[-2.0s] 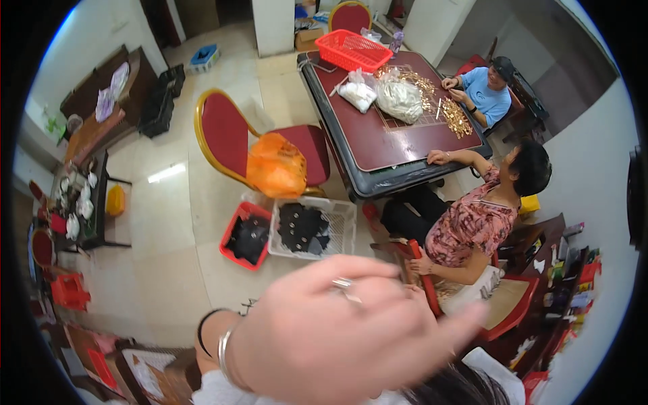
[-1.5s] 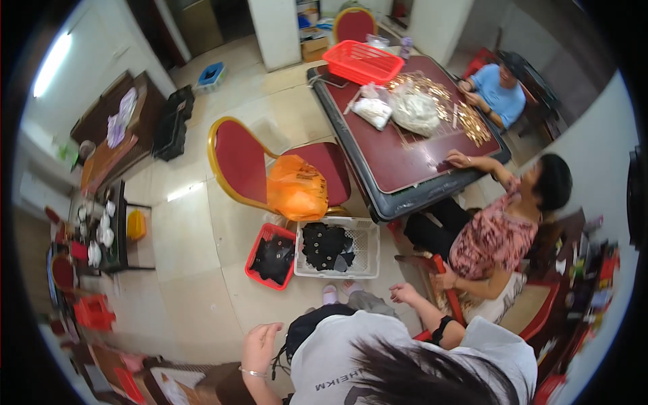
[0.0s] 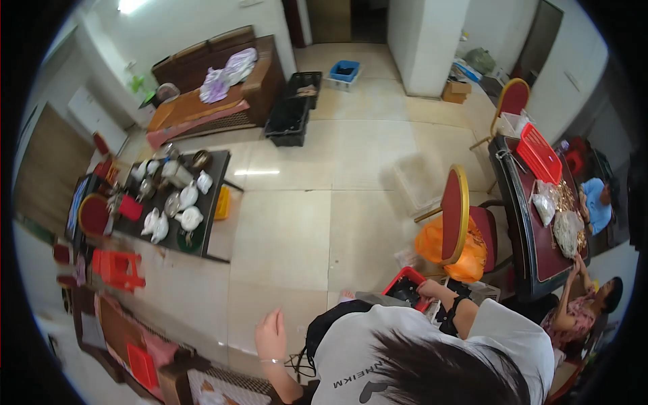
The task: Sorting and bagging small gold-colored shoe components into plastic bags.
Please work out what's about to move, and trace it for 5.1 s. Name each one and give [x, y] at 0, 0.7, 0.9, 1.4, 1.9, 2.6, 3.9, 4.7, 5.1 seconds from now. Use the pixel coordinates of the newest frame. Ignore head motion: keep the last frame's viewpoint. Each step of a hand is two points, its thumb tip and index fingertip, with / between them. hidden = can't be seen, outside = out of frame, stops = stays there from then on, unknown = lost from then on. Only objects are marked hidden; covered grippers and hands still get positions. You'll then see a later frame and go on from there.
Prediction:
large red plastic basket: [540, 154] [540, 154] [540, 154] [540, 154] [540, 154] [540, 154] [534, 160] [531, 163] [528, 164]
left hand: [282, 315]/[280, 309] [323, 108]/[326, 109] [354, 82]/[357, 84] [414, 62]/[415, 65] [470, 68]/[473, 72] [519, 103]/[519, 106] [521, 135]/[524, 138] [519, 136]/[523, 140] [522, 131]/[525, 135]
right hand: [422, 293]/[420, 296] [387, 256]/[383, 259] [393, 216]/[389, 216] [443, 134]/[442, 136] [449, 133]/[450, 137] [513, 172]/[515, 176] [524, 162]/[526, 169] [525, 163]/[524, 169] [524, 196]/[523, 198]

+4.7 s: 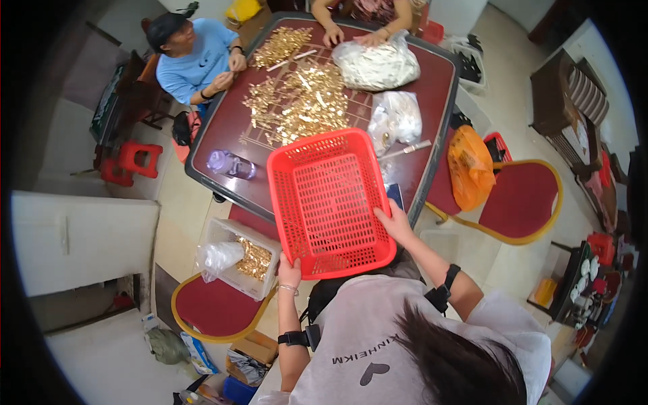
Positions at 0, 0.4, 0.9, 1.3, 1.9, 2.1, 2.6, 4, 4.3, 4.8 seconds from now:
thin beige strap with gold ornament: [406, 150] [406, 150] [406, 150] [400, 159] [368, 180] [347, 237] [342, 250] [302, 256] [302, 253] [285, 257]
left hand: [297, 258]/[289, 250] [296, 266]/[290, 255] [298, 270]/[290, 261] [300, 268]/[293, 259] [304, 249]/[287, 232] [343, 247]/[328, 220] [345, 258]/[341, 250] [302, 261]/[305, 258] [301, 256]/[303, 252] [291, 262]/[293, 261]
right hand: [382, 209]/[382, 201] [422, 166]/[420, 165] [405, 155]/[404, 152] [406, 164]/[403, 159] [383, 192]/[381, 186] [357, 240]/[354, 233] [350, 250]/[347, 244] [378, 151]/[375, 134] [383, 158]/[380, 143] [389, 155]/[385, 146]

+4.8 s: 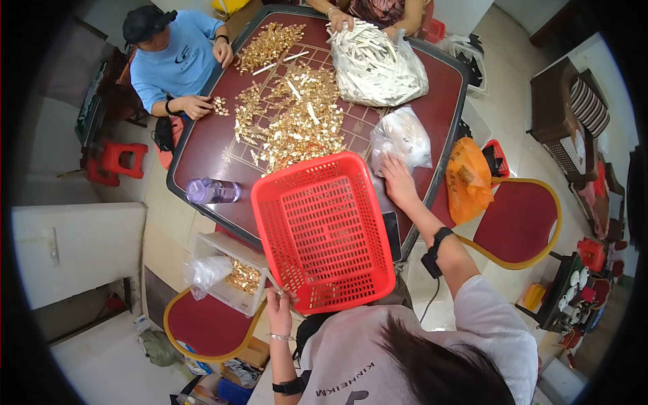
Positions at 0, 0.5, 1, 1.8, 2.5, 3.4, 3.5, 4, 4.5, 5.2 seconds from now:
thin beige strap with gold ornament: [276, 289] [281, 290] [317, 281] [316, 336] [416, 272] [380, 193] stops
orange plastic bag: [468, 180] [468, 180] [468, 180] [468, 180] [468, 180] [468, 180] [468, 180] [473, 183] [491, 183] [471, 203]
left hand: [283, 293]/[284, 291] [284, 294]/[286, 292] [315, 288]/[320, 283] [306, 333]/[328, 327] [308, 330]/[315, 320] [362, 305]/[361, 295] [378, 305]/[377, 296] [406, 311]/[405, 299] [418, 298]/[418, 287] [417, 287]/[417, 277]
right hand: [388, 178]/[384, 168] [399, 192]/[394, 179] [343, 264]/[338, 245] [329, 325]/[315, 311] [413, 260]/[413, 256] [453, 221]/[451, 216] [464, 228]/[465, 222] [481, 197]/[487, 197] [474, 184]/[475, 189] [442, 229]/[443, 231]

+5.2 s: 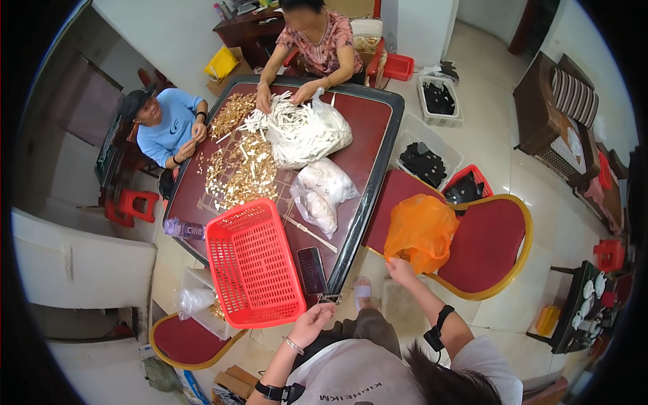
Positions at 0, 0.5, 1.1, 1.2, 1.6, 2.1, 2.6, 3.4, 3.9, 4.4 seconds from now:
left hand: [329, 314]/[334, 306] [347, 297]/[350, 291] [395, 284]/[397, 277] [391, 287]/[394, 281] [379, 280]/[382, 273] [409, 261]/[404, 248] [420, 225]/[420, 215] [413, 194]/[411, 189] [410, 212]/[408, 204] [407, 217]/[406, 215]
right hand: [386, 263]/[390, 265] [388, 283]/[392, 281] [388, 288]/[387, 280] [392, 285]/[390, 276] [399, 284]/[402, 267] [442, 229]/[437, 226] [427, 224]/[429, 208] [420, 230]/[418, 224] [414, 235]/[413, 230] [416, 235]/[417, 229]

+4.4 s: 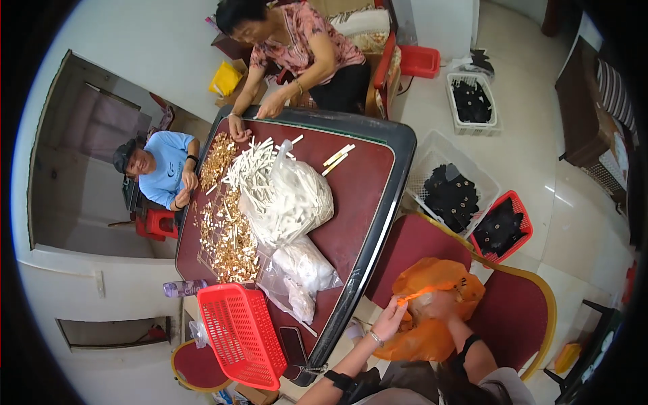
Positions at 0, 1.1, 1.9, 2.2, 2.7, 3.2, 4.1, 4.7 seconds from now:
orange plastic bag: [430, 307] [430, 287] stops
full clear packet of bundled white straps: [433, 304] [501, 352] outside outside outside outside [240, 398] [228, 380]
left hand: [404, 303]/[406, 296] [401, 289]/[396, 276] outside outside outside outside [225, 402]/[203, 379] [223, 386]/[217, 371]
right hand: [421, 307]/[424, 298] [505, 388]/[529, 362] outside outside outside outside outside outside/[192, 397]

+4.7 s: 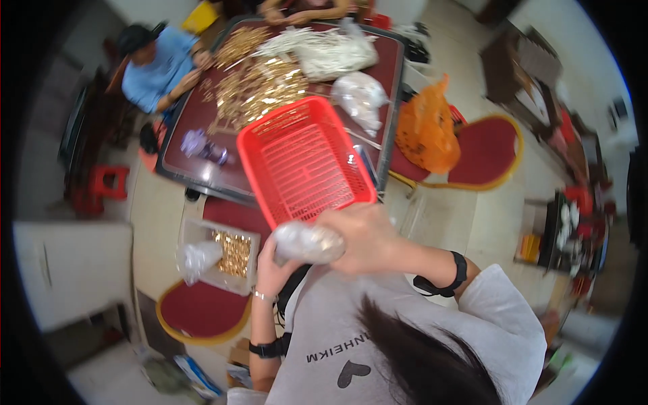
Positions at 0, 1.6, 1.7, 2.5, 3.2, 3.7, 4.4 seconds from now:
full clear packet of bundled white straps: [307, 242] [305, 158] stops
white basket of gold pieces and plastic bags: [219, 255] [216, 244] [213, 245] [225, 251] [233, 249] [223, 251] [208, 258]
left hand: [301, 259]/[287, 235] [235, 271]/[239, 272] [234, 273]/[238, 274] [229, 294]/[238, 288] [230, 284]/[236, 280] [233, 285]/[236, 284] [220, 297]/[226, 292]
right hand: [333, 251]/[322, 228] [225, 224]/[220, 214] [215, 225]/[209, 213] [230, 233]/[229, 224] [227, 221]/[228, 211] [231, 225]/[231, 220] [210, 230]/[208, 226]

